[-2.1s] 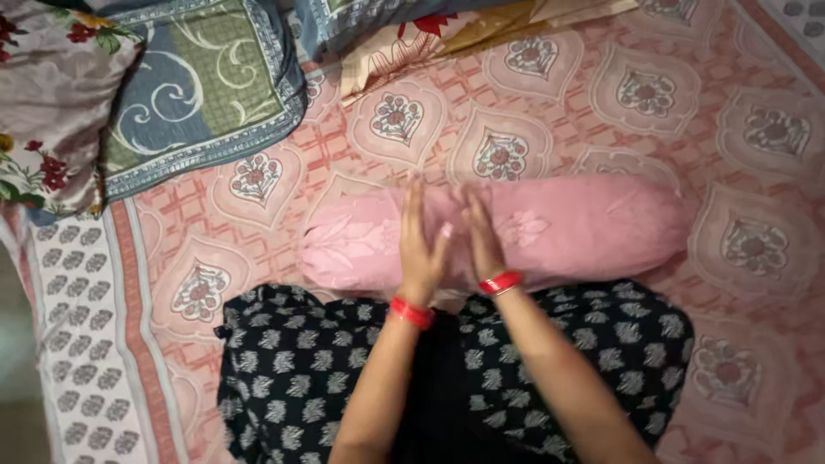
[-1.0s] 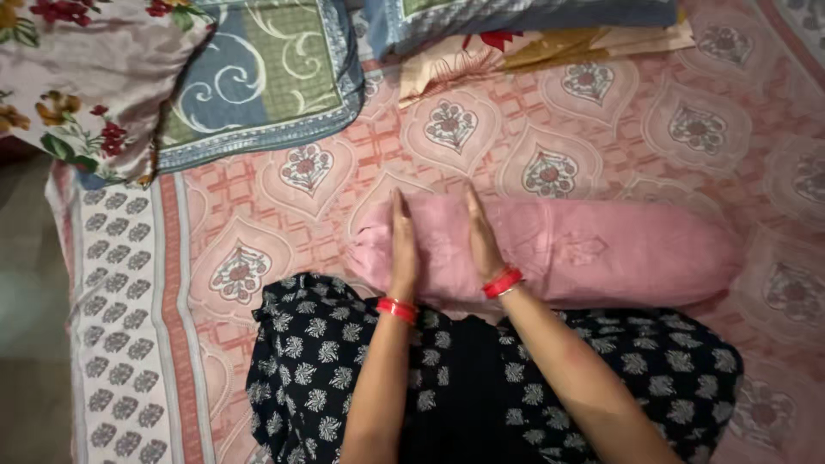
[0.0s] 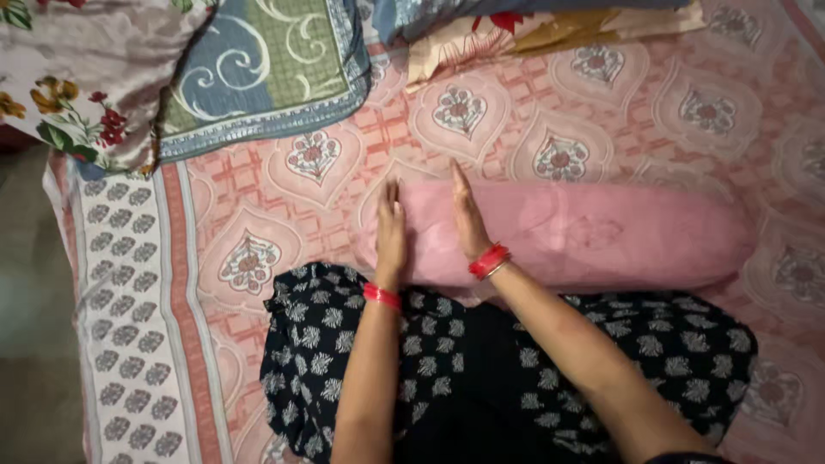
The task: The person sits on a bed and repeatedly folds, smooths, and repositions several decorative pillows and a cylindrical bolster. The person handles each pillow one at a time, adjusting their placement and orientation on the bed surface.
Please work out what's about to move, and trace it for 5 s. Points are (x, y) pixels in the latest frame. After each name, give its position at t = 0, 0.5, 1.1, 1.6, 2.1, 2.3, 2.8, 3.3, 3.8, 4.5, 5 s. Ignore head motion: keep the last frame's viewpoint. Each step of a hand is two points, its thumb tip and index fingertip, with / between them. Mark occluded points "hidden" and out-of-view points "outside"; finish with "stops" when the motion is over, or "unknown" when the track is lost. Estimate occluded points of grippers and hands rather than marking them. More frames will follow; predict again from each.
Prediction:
pink cylindrical bolster: (554, 235) (550, 251) (543, 262) (514, 236) (542, 252) (520, 247) (516, 242) (515, 245) (512, 252) (509, 258) (510, 260)
left hand: (403, 204)/(387, 178) (429, 228)/(399, 196) (435, 270)/(405, 226) (399, 281)/(377, 239) (484, 215)/(473, 184) (449, 227)/(445, 189) (398, 220)/(397, 180) (329, 231)/(347, 182) (335, 224)/(350, 189) unknown
right hand: (467, 199)/(455, 159) (444, 217)/(445, 186) (567, 266)/(582, 221) (564, 262)/(585, 251) (572, 199)/(547, 157) (450, 220)/(448, 194) (454, 205)/(452, 162) (427, 212)/(413, 163) (476, 216)/(459, 172) (548, 217)/(530, 181) (594, 213)/(568, 177)

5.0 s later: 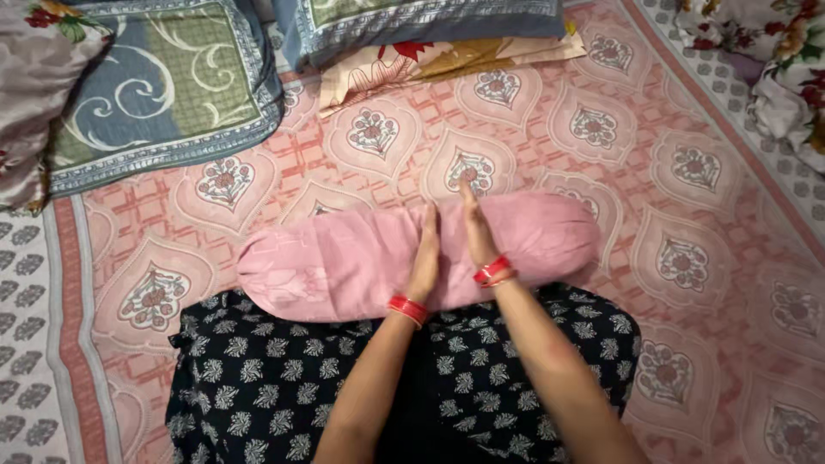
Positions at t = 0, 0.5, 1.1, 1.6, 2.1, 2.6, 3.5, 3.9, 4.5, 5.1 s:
pink cylindrical bolster: (419, 255) (417, 252) (421, 252) (430, 263) (417, 253) (401, 217) (386, 224) (394, 187) (416, 254) (400, 270)
right hand: (483, 203)/(465, 175) (534, 189)/(509, 174) (533, 185)/(518, 173) (518, 224)/(541, 185) (474, 277)/(477, 221) (455, 204)/(455, 168) (502, 230)/(479, 203) (493, 181)/(492, 153) (505, 280)/(518, 219) (485, 289)/(474, 251)

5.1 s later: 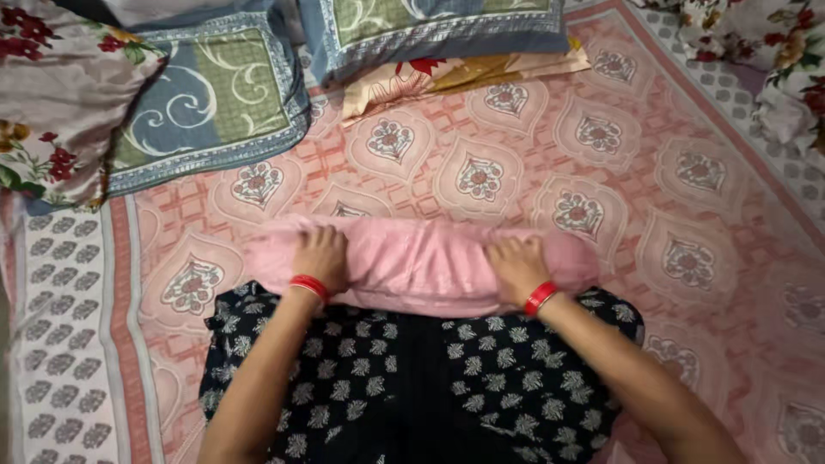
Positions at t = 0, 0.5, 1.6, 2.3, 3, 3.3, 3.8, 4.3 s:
pink cylindrical bolster: (420, 266) (444, 220) (429, 230) (513, 151) outside outside (777, 371) (777, 371)
left hand: (354, 273)/(344, 236) (398, 251)/(386, 236) (323, 260)/(335, 251) (496, 196)/(500, 183) (470, 214)/(479, 190) (401, 215)/(411, 198) (374, 254)/(381, 245) (327, 234)/(332, 226)
right hand: (501, 283)/(489, 247) (500, 242)/(516, 209) (556, 205)/(564, 200) (546, 236)/(620, 173) outside outside (717, 299)/(753, 294) (412, 253)/(425, 220)

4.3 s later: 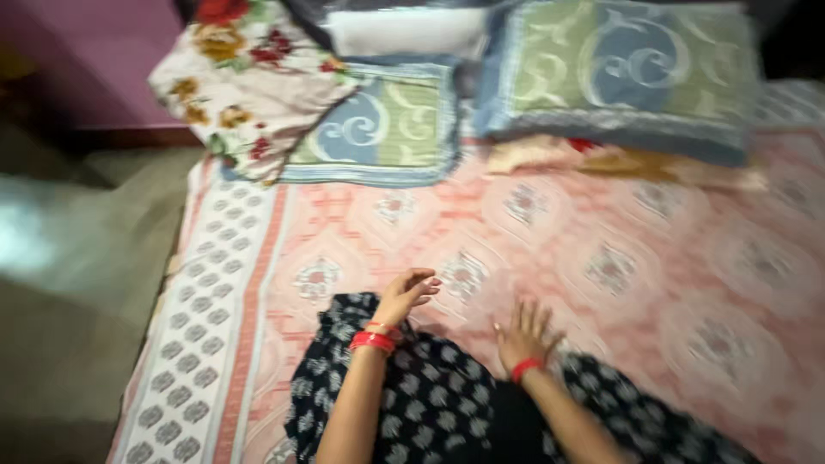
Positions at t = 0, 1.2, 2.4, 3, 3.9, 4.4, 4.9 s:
blue and green swirl-patterned pillow: (355, 126) (357, 136) (506, 279) (525, 308) (523, 268) (525, 314) (527, 264)
white floral cushion: (251, 90) (253, 90) (306, 181) stops
left hand: (426, 281)/(432, 274) (371, 150)/(372, 162) (397, 264)/(396, 244) (519, 375)/(519, 317) (523, 262)/(533, 242) (516, 387)/(514, 328) (568, 283)/(575, 249)
right hand: (496, 327)/(520, 298) (494, 295)/(506, 262) (617, 291)/(615, 294) (582, 399)/(586, 353) (562, 285)/(575, 261) (575, 418)/(583, 357) (633, 308)/(626, 278)

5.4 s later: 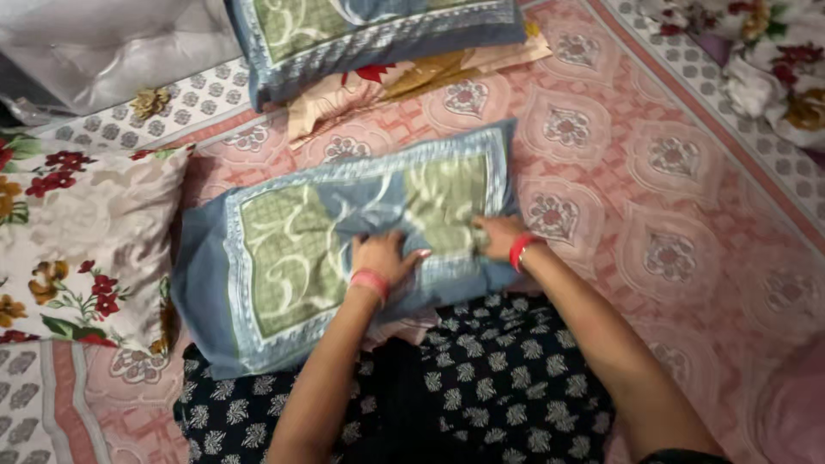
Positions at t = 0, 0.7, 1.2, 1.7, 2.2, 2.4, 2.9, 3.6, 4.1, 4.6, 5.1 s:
blue and green swirl-patterned pillow: (355, 242) (391, 227) (381, 219) (376, 239) (392, 203) (399, 193) (405, 269) (385, 199) (386, 228) (382, 266) (395, 283)
left hand: (423, 253)/(403, 239) (455, 245)/(448, 206) (447, 226)/(436, 189) (355, 283)/(352, 265) (198, 267)/(195, 257) (210, 263)/(209, 252) (231, 259)/(230, 252) (229, 250)/(225, 242) (211, 244)/(181, 241) (321, 310)/(291, 266) (241, 360)/(243, 337)
right hand: (472, 253)/(469, 220) (482, 237)/(471, 204) (478, 212)/(467, 183) (409, 312)/(405, 268) (328, 203)/(303, 187) (321, 173)/(317, 162) (326, 335)/(363, 327) (314, 201)/(277, 180) (286, 278)/(329, 267) (381, 304)/(382, 289) (542, 182)/(552, 169)

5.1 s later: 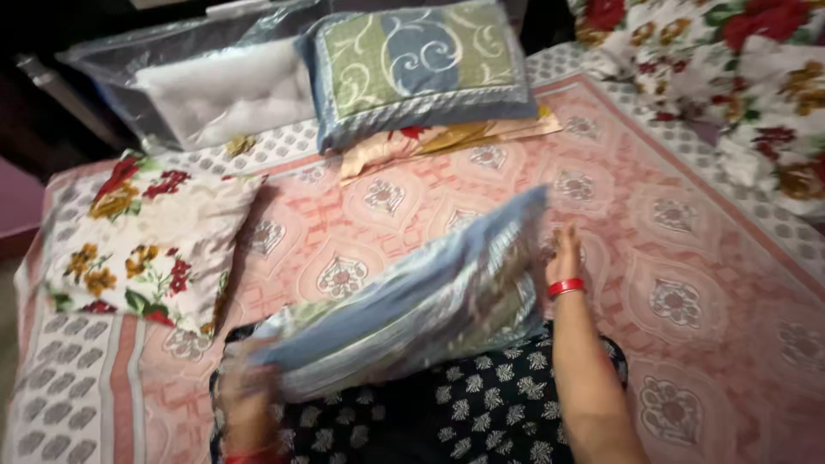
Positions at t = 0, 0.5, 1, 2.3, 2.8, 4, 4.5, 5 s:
blue and green swirl-patterned pillow: (406, 307) (418, 337) (406, 313) (402, 270) (400, 264) (412, 274) stops
left hand: (262, 358)/(267, 340) (212, 319)/(207, 317) (281, 279)/(276, 273) (495, 267)/(470, 229) (473, 232)/(454, 206) (404, 266)/(394, 235) (364, 271)/(335, 245) (364, 272)/(333, 246)
right hand: (542, 231)/(550, 221) (548, 263)/(531, 239) (507, 288)/(514, 264) (510, 238)/(549, 198) (495, 216)/(482, 202) (425, 266)/(426, 235) (428, 270)/(427, 238) (498, 244)/(515, 220)

